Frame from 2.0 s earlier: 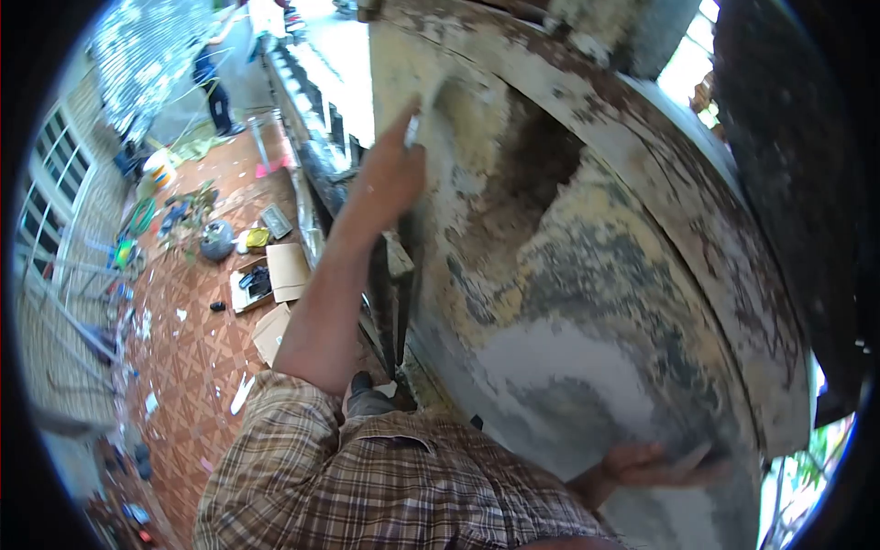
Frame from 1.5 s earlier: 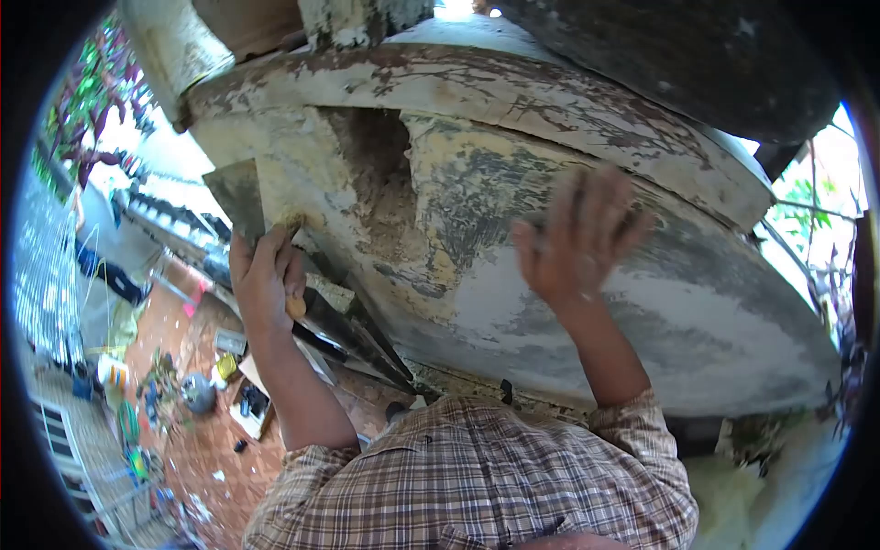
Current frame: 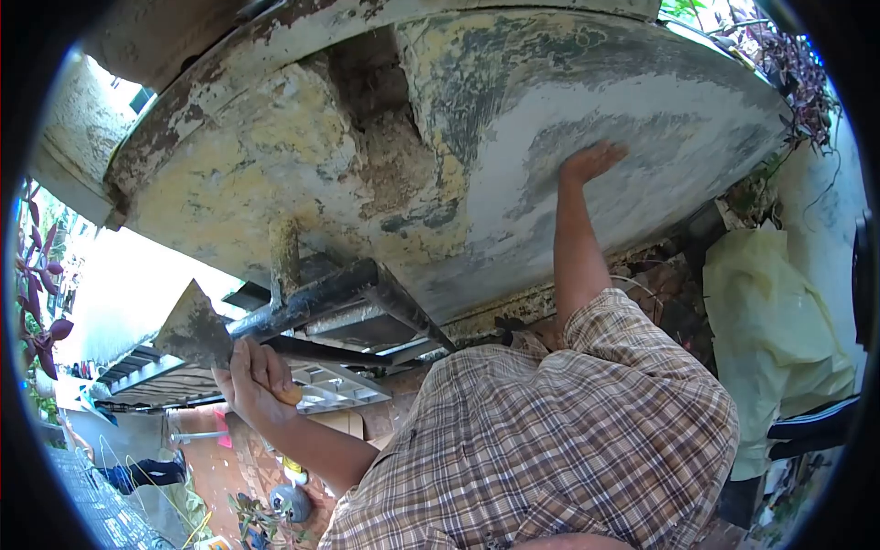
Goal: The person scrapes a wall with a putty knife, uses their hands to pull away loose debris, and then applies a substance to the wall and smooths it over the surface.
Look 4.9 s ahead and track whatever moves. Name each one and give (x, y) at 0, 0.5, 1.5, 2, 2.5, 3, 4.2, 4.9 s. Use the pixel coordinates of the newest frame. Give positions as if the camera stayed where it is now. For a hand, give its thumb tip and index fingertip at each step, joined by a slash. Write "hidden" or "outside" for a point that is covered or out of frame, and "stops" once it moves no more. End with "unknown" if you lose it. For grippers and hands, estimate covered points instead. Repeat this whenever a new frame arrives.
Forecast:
putty knife with wooden handle: (206, 338) (209, 347) (232, 399) (198, 393) (173, 237) (229, 192) (229, 189) (238, 188)
left hand: (237, 340)/(237, 345) (241, 351)/(239, 358) (249, 401)/(253, 395) (197, 411)/(203, 377) (186, 239)/(181, 240) (256, 196)/(220, 195) (261, 187)/(228, 206) (264, 193)/(229, 210)
right hand: (602, 143)/(622, 148) (550, 183)/(560, 185) (300, 194)/(251, 170) (339, 176)/(287, 150) (516, 88)/(522, 42) (510, 89)/(522, 45) stops

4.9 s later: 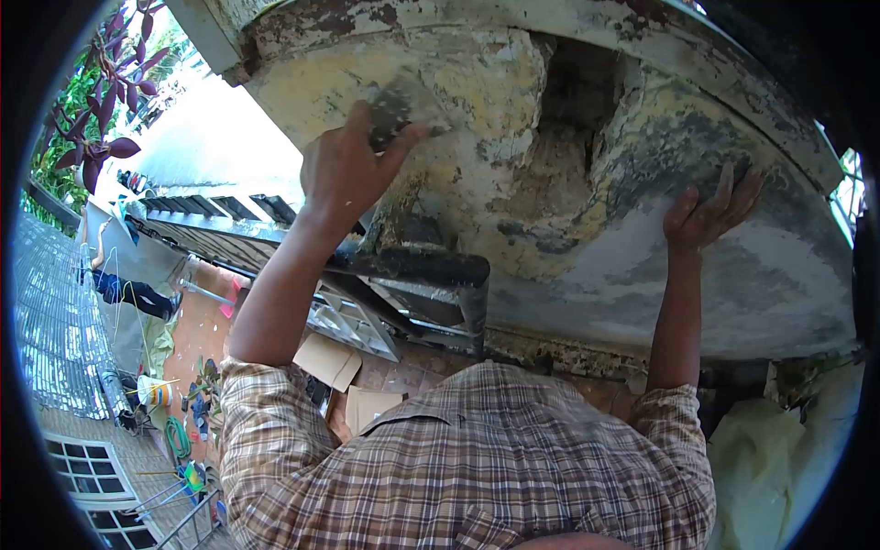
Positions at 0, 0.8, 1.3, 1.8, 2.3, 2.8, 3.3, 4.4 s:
putty knife with wooden handle: (389, 114) (395, 114) (388, 118) (419, 112) (469, 186) (343, 142) (384, 111) (359, 218)
left hand: (415, 134)/(367, 129) (427, 133)/(380, 124) (425, 133)/(377, 125) (445, 131)/(394, 117) (468, 210)/(441, 160) (374, 139)/(323, 126) (402, 134)/(348, 105) (343, 208)/(350, 202)
right hand: (695, 188)/(727, 159) (692, 184)/(730, 159) (692, 191)/(728, 166) (692, 193)/(727, 168) (672, 204)/(713, 191) (729, 228)/(753, 205) (749, 216)/(771, 200) (739, 224)/(749, 208)

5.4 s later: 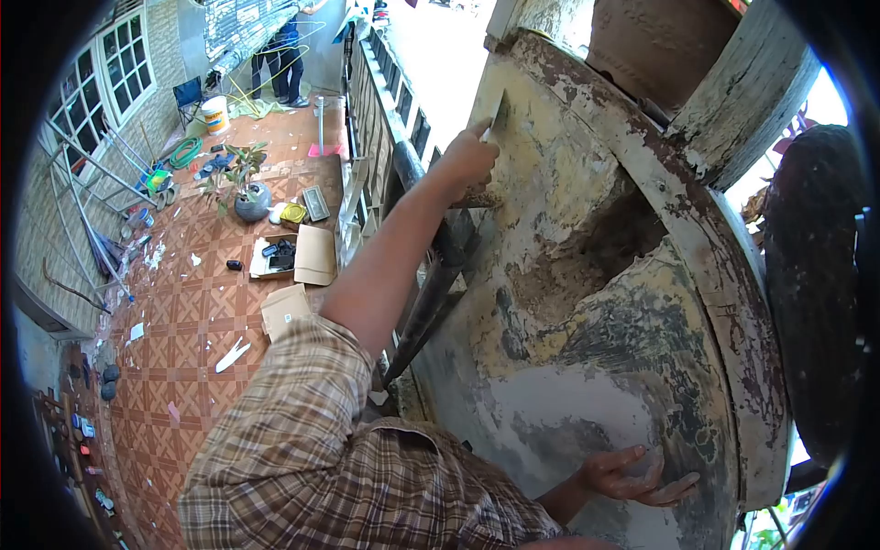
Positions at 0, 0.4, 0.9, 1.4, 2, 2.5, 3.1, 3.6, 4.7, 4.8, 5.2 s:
putty knife with wooden handle: (492, 124) (481, 123) (478, 123) (472, 116) (489, 126) (538, 138) (524, 119) (504, 101) (538, 227) (517, 217) (545, 214)
left hand: (495, 157)/(491, 126) (477, 137)/(471, 134) (477, 140)/(467, 138) (470, 132)/(457, 130) (483, 157)/(490, 146) (520, 173)/(522, 124) (509, 139)/(510, 94) (498, 135)/(494, 100) (530, 239)/(534, 227) (522, 231)/(529, 233) (546, 222)/(539, 243)
right hand: (648, 447)/(662, 451) (654, 442)/(667, 445) (652, 439)/(662, 445) (654, 442)/(664, 445) (652, 440)/(662, 446) (649, 437)/(659, 443) (647, 436)/(656, 442) (652, 432)/(658, 440) (669, 452)/(708, 453) unknown

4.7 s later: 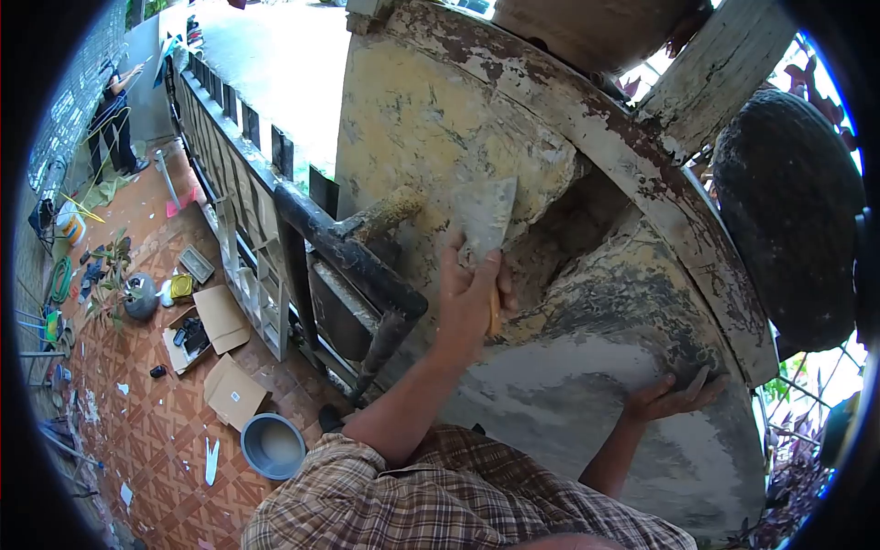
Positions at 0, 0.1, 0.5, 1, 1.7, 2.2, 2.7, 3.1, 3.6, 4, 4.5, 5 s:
putty knife with wooden handle: (485, 231) (461, 229) (497, 220) (507, 217) (514, 218) (517, 219) (526, 226) (524, 196) (529, 205) (532, 192) (529, 206) (455, 140)
left hand: (487, 251)/(477, 229) (476, 245)/(478, 240) (503, 229)/(501, 254) (514, 226)/(513, 251) (521, 232)/(522, 260) (518, 222)/(523, 250) (531, 242)/(534, 270) (533, 223)/(536, 249) (537, 225)/(541, 255) (532, 206)/(535, 235) (535, 220)/(537, 252) (474, 167)/(484, 178)

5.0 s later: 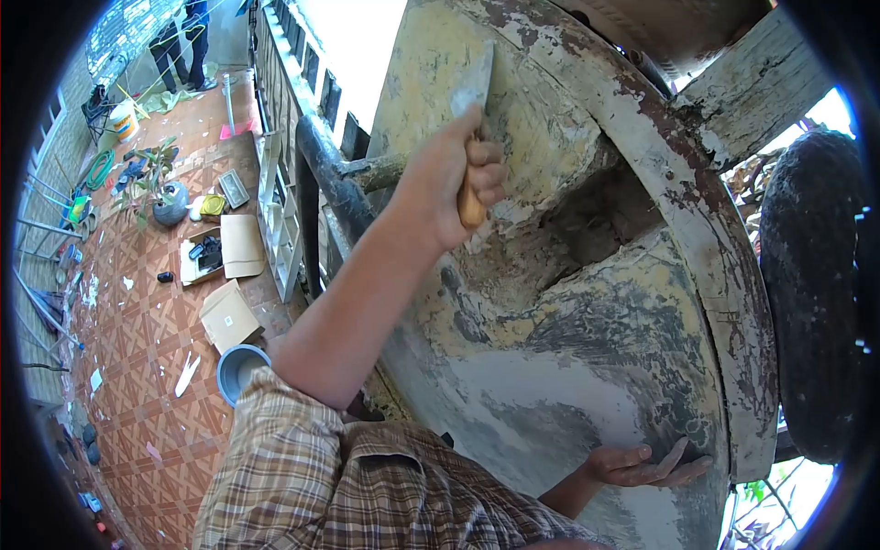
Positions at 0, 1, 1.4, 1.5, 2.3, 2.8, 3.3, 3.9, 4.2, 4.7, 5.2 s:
putty knife with wooden handle: (473, 99) (503, 201) (488, 199) (485, 202) (482, 203) (483, 174) (495, 191) (483, 169) (479, 155) (489, 169) (474, 135)
left hand: (488, 132)/(497, 146) (486, 239)/(489, 165) (479, 239)/(479, 173) (479, 247)/(477, 184) (478, 243)/(477, 178) (479, 221)/(467, 159) (482, 222)/(473, 155) (480, 222)/(468, 150) (490, 222)/(473, 154) (498, 239)/(492, 158) (476, 180)/(462, 131)
right hand: (655, 453)/(689, 437) (653, 450)/(685, 435) (654, 450)/(684, 432) (653, 453)/(682, 435) (649, 458)/(675, 434) (648, 460)/(669, 436) (648, 461)/(671, 437) (646, 462)/(668, 436) (644, 463)/(665, 439) (646, 467)/(661, 442) (642, 457)/(659, 435)

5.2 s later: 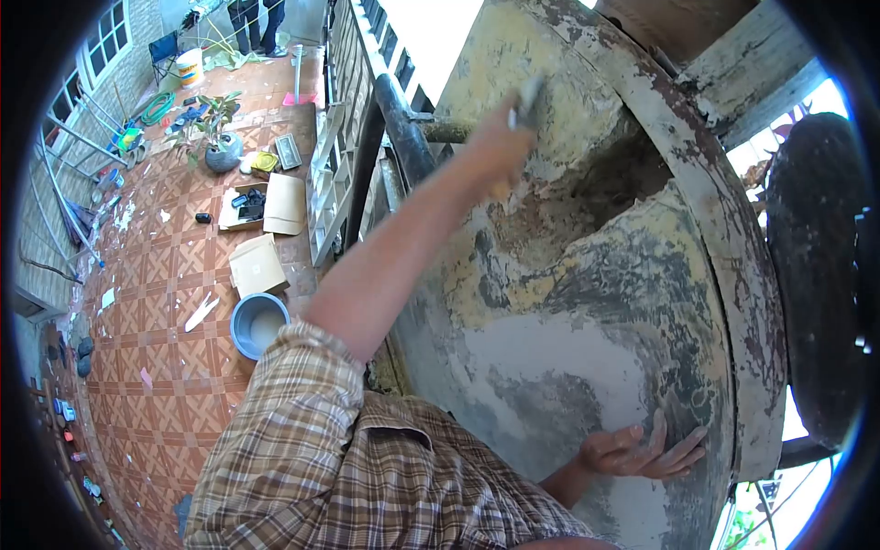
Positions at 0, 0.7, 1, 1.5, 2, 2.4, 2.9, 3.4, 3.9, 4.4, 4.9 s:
putty knife with wooden handle: (524, 107) (450, 325) (450, 318) (466, 256) (462, 257) (470, 251) (470, 246) (469, 247) (467, 237) (467, 216) (475, 217)
left hand: (521, 141)/(515, 105) (441, 364)/(444, 311) (431, 363)/(436, 311) (452, 305)/(454, 283) (441, 300)/(447, 258) (457, 300)/(460, 276) (463, 285)/(460, 255) (468, 288)/(465, 255) (465, 273)/(461, 239) (465, 256)/(462, 225) (469, 249)/(468, 213)
right hand: (644, 428)/(664, 411) (485, 367)/(483, 334) (447, 314)/(439, 315) (454, 263)/(452, 276) (449, 254)/(438, 262) (458, 257)/(461, 250) (462, 255)/(462, 248) (462, 267)/(464, 253) (460, 257)/(461, 250) (462, 244)/(459, 236) (467, 239)/(466, 229)

